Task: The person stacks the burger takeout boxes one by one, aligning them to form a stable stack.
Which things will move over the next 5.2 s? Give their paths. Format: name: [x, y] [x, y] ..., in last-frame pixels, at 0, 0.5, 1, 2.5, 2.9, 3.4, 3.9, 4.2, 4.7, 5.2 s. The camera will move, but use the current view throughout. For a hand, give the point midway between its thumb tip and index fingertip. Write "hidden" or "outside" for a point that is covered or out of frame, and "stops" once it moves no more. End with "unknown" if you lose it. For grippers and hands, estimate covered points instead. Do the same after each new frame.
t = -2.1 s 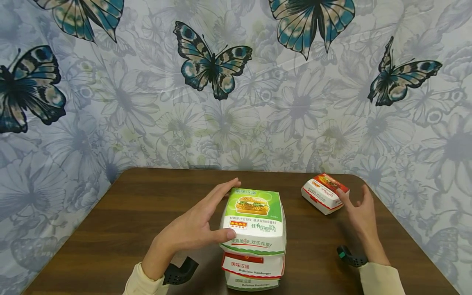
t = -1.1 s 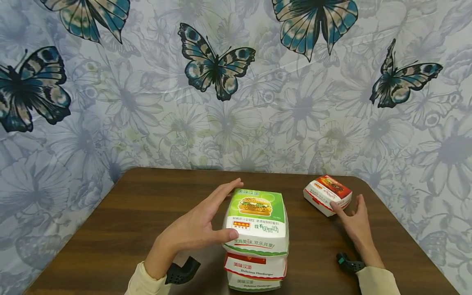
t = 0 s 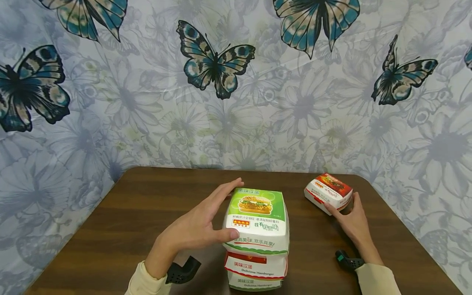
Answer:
red and white burger box: [328, 193] [328, 193] [326, 193] [327, 194] [327, 193] [329, 189] [331, 185] [331, 182] [331, 175] [331, 169]
right hand: [343, 199] [343, 198] [342, 198] [343, 197] [343, 196] [345, 192] [346, 186] [347, 183] [347, 177] [350, 171]

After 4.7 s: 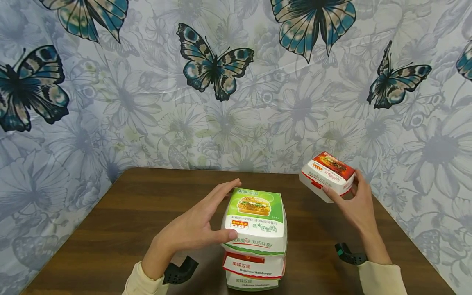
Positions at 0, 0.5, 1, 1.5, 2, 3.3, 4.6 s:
red and white burger box: [327, 176] [328, 171] [328, 167] [327, 165] [322, 166] [297, 177] [267, 197]
right hand: [343, 178] [346, 173] [347, 170] [346, 170] [342, 171] [320, 185] [291, 206]

